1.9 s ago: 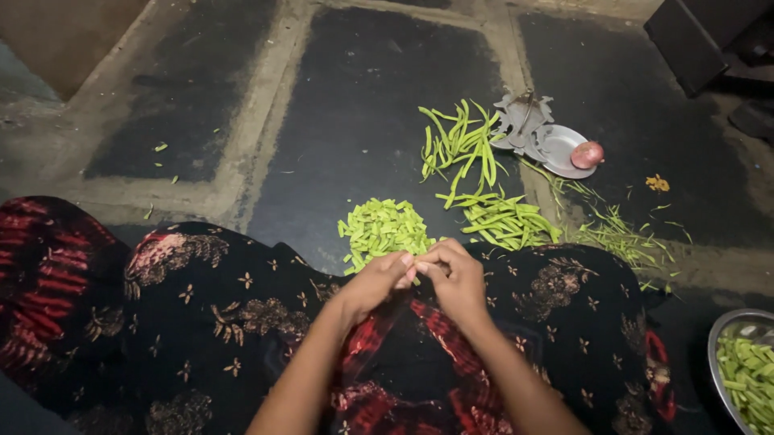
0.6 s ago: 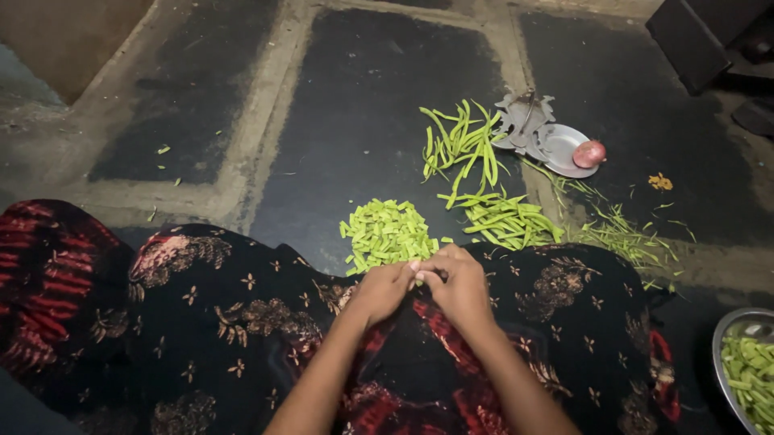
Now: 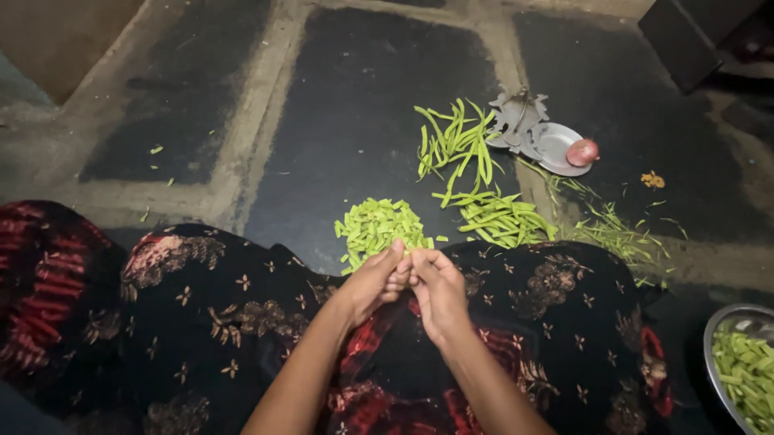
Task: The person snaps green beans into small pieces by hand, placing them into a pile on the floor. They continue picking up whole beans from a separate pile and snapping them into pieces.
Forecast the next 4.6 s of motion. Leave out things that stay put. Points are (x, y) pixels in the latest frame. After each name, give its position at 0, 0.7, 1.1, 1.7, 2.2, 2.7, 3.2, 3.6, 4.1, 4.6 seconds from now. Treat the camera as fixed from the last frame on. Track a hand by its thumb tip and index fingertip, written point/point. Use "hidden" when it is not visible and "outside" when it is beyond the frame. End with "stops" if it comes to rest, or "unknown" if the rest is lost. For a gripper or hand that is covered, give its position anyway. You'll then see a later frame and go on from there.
green bean: (408, 256) (406, 253) (400, 256) (409, 256) (415, 263) (421, 276) (400, 255) (409, 258) (421, 261) (409, 262)
left hand: (398, 240)/(401, 270) (402, 244)/(401, 272) (398, 246)/(403, 276) (402, 246)/(411, 277) (419, 268)/(414, 256) (420, 273)/(417, 267) (402, 249)/(408, 246) (411, 260)/(411, 241) (414, 264)/(411, 272) (411, 253)/(415, 268)
right hand: (419, 256)/(414, 260) (423, 244)/(418, 234) (408, 261)/(414, 259) (423, 259)/(423, 239) (424, 261)/(424, 255) (431, 269)/(431, 269) (542, 210)/(537, 213) (455, 251)/(448, 230) (431, 264)/(431, 254) (421, 260)/(419, 252)

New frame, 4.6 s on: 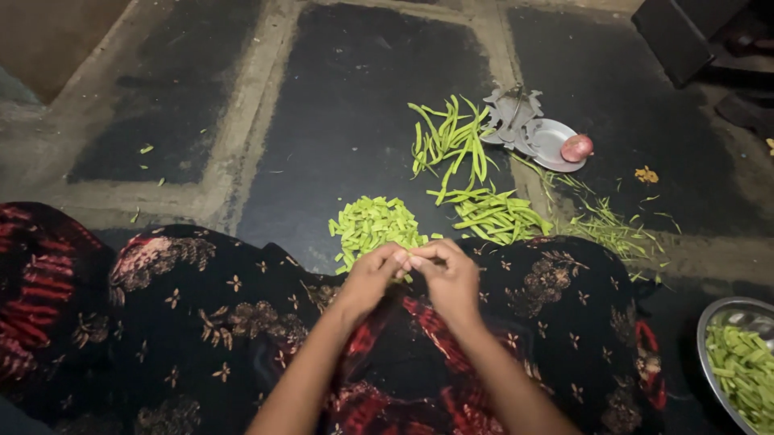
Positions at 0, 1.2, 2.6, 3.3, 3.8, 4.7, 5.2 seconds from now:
green bean: hidden hidden (390, 275) (409, 266) (415, 273) (399, 270) (407, 265)
left hand: (406, 252)/(410, 267) (396, 246)/(397, 241) (392, 244)/(401, 265) (405, 263)/(403, 277) (409, 274)/(406, 288) (388, 236)/(404, 283) (402, 251)/(403, 266)
right hand: (416, 259)/(414, 251) (470, 231)/(462, 216) (421, 253)/(415, 245) (419, 266)/(415, 264) (424, 272)/(420, 275) (418, 270)/(407, 252) (417, 257)/(414, 254)

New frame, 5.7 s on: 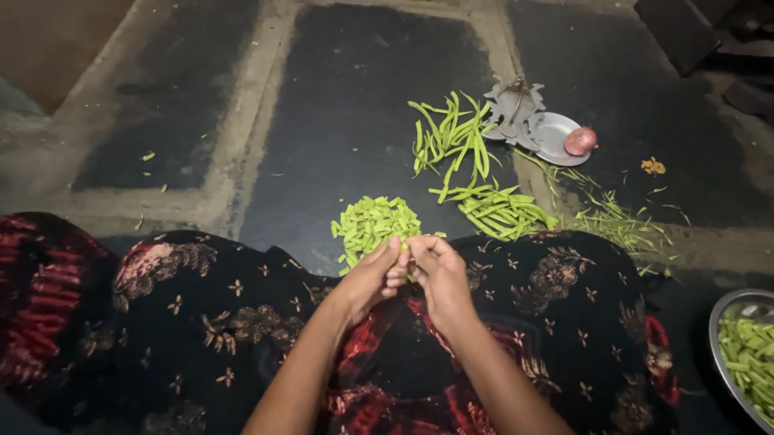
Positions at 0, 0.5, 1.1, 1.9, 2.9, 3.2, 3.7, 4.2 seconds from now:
green bean: (405, 249) (398, 252) (403, 249) (381, 245) (399, 268) (402, 262) (394, 245) (401, 250)
left hand: (395, 237)/(403, 263) (383, 229)/(399, 263) (396, 239)/(400, 270) (368, 222)/(392, 254) (393, 243)/(396, 272) (398, 249)/(396, 274) (387, 229)/(390, 260) (395, 237)/(395, 270)
right hand: (419, 243)/(414, 244) (417, 241)/(410, 229) (407, 251)/(414, 251) (583, 233)/(610, 216) (399, 264)/(399, 259) (403, 259)/(403, 250) (405, 243)/(399, 243) (431, 221)/(424, 210)

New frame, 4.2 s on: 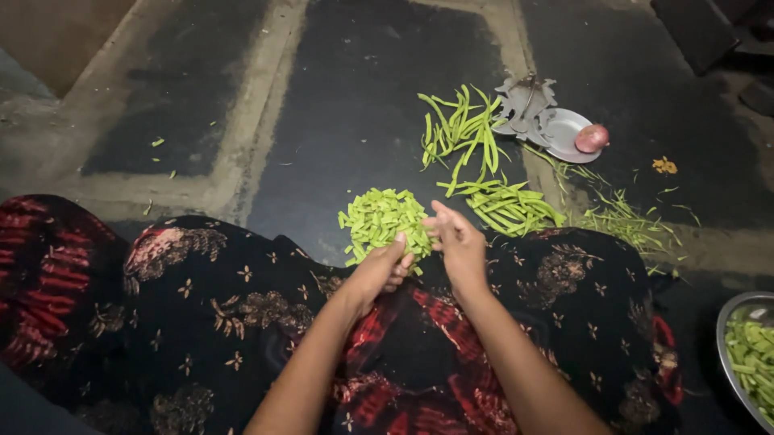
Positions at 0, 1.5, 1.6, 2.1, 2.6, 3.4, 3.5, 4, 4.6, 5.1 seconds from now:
left hand: (404, 233)/(402, 265) (385, 225)/(401, 268) (386, 224)/(403, 267) (411, 244)/(414, 272) (406, 233)/(402, 262) (390, 228)/(400, 257) (387, 228)/(400, 259) (401, 238)/(401, 271) (390, 227)/(390, 243) (385, 221)/(382, 209)
right hand: (439, 216)/(432, 206) (580, 209)/(552, 197) (534, 206)/(523, 198) (419, 257)/(416, 249) (420, 246)/(416, 244) (423, 229)/(416, 222) (415, 244)/(412, 233) (409, 248)/(416, 247) (580, 187)/(567, 187) (484, 222)/(491, 209)

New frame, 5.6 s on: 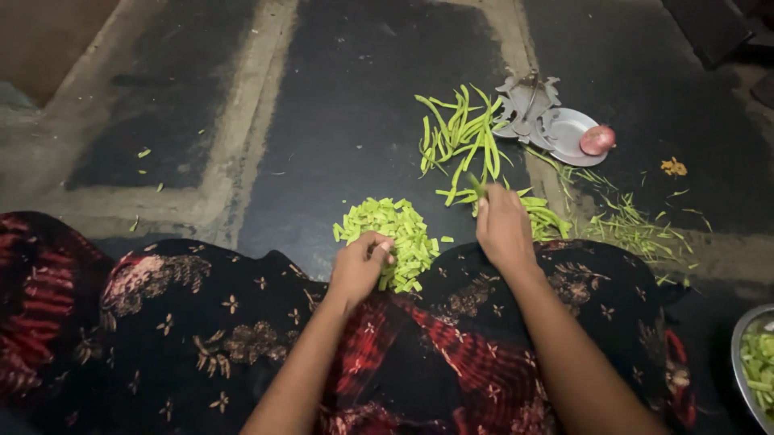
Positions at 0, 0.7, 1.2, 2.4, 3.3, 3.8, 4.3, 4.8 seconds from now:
green bean: (478, 187) (394, 262) (395, 256) (413, 299) (422, 296) (380, 271) (397, 268) (396, 270)
left hand: (387, 244)/(389, 244) (368, 240)/(367, 237) (365, 239)/(364, 236) (411, 297)/(404, 313) (417, 295)/(418, 302) (375, 255)/(387, 268) (391, 266)/(391, 271) (395, 255)/(399, 275)
right hand: (480, 204)/(484, 196) (402, 281)/(408, 261) (414, 274)/(416, 260) (423, 294)/(417, 301) (435, 202)/(428, 201) (578, 227)/(626, 222) (405, 275)/(394, 257) (406, 267)/(402, 260)

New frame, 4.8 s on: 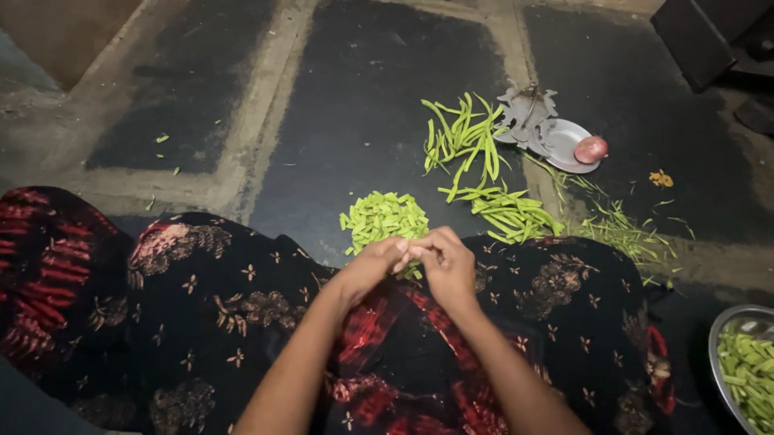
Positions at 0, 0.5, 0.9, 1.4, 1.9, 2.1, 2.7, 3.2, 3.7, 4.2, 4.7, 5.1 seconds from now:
green bean: (408, 254) (417, 243) (404, 253) (406, 254) (401, 252) (400, 251) (399, 248) (410, 256) (411, 247) (412, 246) (410, 248) (394, 241)
left hand: (407, 240)/(409, 260) (408, 240)/(416, 256) (400, 246)/(404, 263) (400, 252)/(403, 260) (394, 245)/(398, 253) (388, 234)/(394, 247) (400, 249)/(403, 238) (410, 248)/(403, 261) (403, 236)/(405, 262) (405, 235)/(409, 265) (404, 240)/(407, 268) (386, 225)/(398, 252)
right hand: (418, 251)/(414, 244) (425, 243)/(420, 245) (431, 237)/(431, 226) (413, 259)/(412, 238) (413, 254)/(410, 253) (386, 276)/(388, 269) (477, 231)/(478, 203) (415, 256)/(413, 248) (420, 249)/(416, 245) (439, 236)/(437, 219) (414, 250)/(421, 248) (432, 247)/(434, 243)

